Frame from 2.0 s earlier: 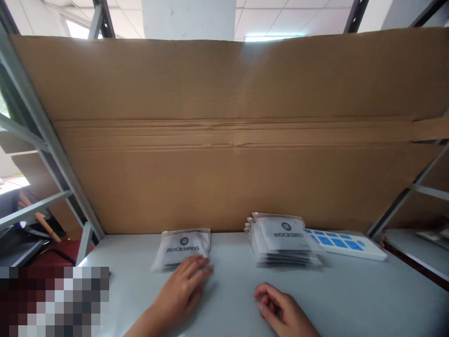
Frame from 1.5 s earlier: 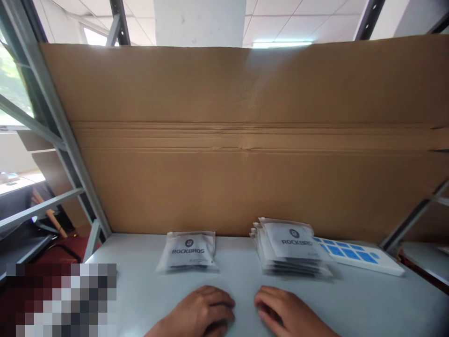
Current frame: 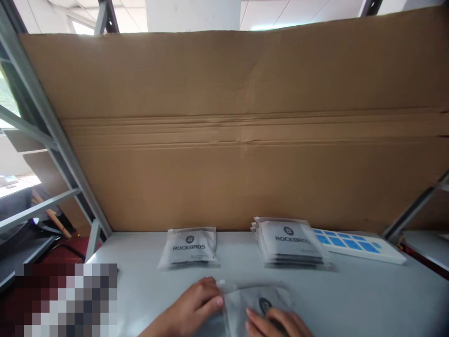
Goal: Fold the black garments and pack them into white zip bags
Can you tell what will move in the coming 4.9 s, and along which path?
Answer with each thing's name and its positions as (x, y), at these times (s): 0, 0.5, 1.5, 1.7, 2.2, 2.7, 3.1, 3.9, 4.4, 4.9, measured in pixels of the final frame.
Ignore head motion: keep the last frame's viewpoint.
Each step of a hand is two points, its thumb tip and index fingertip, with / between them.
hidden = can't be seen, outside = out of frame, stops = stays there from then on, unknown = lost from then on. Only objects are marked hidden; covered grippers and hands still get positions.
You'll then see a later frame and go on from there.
white ROCKBROS zip bag: (261, 315) (264, 325) (259, 327) (258, 328) (237, 332) outside outside (194, 326) (188, 255) (189, 260)
black garment: hidden hidden hidden hidden hidden hidden (266, 312) (290, 320) (289, 320) hidden
left hand: (226, 301)/(221, 322) (225, 302)/(224, 314) (223, 283)/(210, 304) (223, 281)/(211, 301) (219, 275)/(215, 293) (223, 286)/(224, 300) (220, 286)/(220, 299) (199, 266)/(196, 277) (164, 231)/(164, 239) (166, 238)/(166, 239)

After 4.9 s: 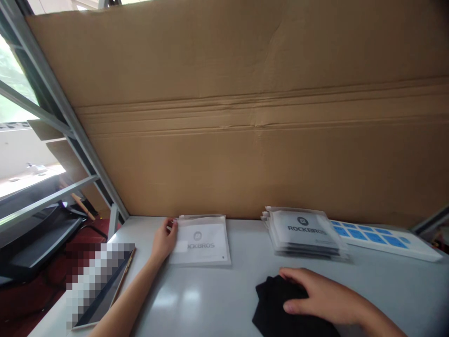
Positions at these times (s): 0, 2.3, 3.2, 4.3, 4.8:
black garment: hidden (273, 320) (250, 319) hidden hidden
left hand: (176, 222)/(176, 222) outside/(241, 316) (170, 328)/(179, 336) unknown

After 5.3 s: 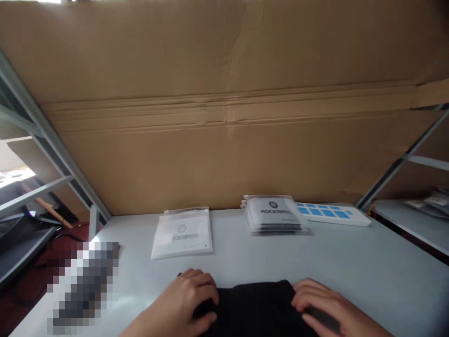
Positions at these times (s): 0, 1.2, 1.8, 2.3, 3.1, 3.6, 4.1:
black garment: (246, 313) (238, 290) (237, 288) (237, 289) (241, 301) (239, 298) (236, 295)
left hand: (210, 318)/(219, 311) (208, 251)/(210, 252) (188, 249)/(191, 255) (200, 251)/(206, 253) (210, 299)/(224, 309) unknown

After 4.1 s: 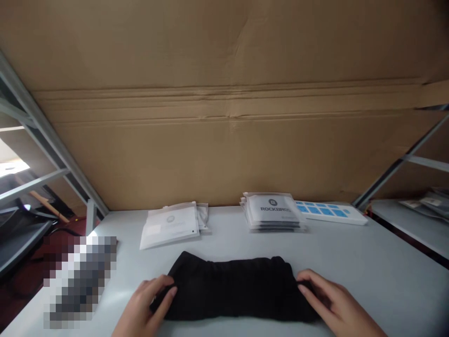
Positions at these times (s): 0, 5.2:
left hand: (171, 287)/(174, 286) (207, 265)/(212, 251)

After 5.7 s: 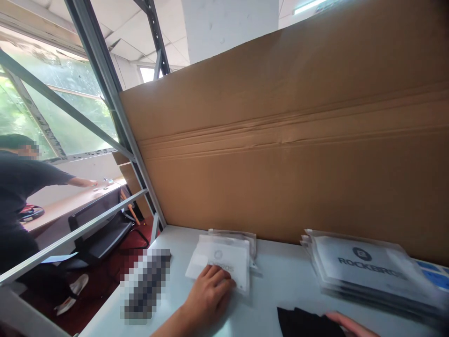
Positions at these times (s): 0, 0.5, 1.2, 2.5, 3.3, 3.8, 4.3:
white ROCKBROS zip bag: (220, 261) (254, 321) outside outside outside outside outside
black garment: hidden outside (324, 321) outside hidden hidden hidden
left hand: (227, 291)/(235, 291) outside outside (278, 315)/(271, 323) (271, 291)/(261, 303) (245, 266)/(241, 278) (250, 269)/(249, 263)

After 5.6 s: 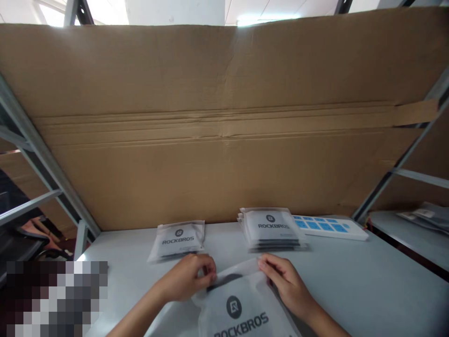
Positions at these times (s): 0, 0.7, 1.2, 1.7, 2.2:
white ROCKBROS zip bag: (240, 308) (244, 302) (243, 288) (206, 259) (180, 241)
left hand: (211, 278)/(215, 286) (215, 288)/(206, 297) (207, 276)/(206, 270) (189, 249)/(185, 234) (186, 260)/(191, 240)
right hand: (257, 260)/(270, 279) (254, 263)/(264, 276) (260, 254)/(260, 263) (249, 262)/(247, 262) (238, 282)/(240, 289)

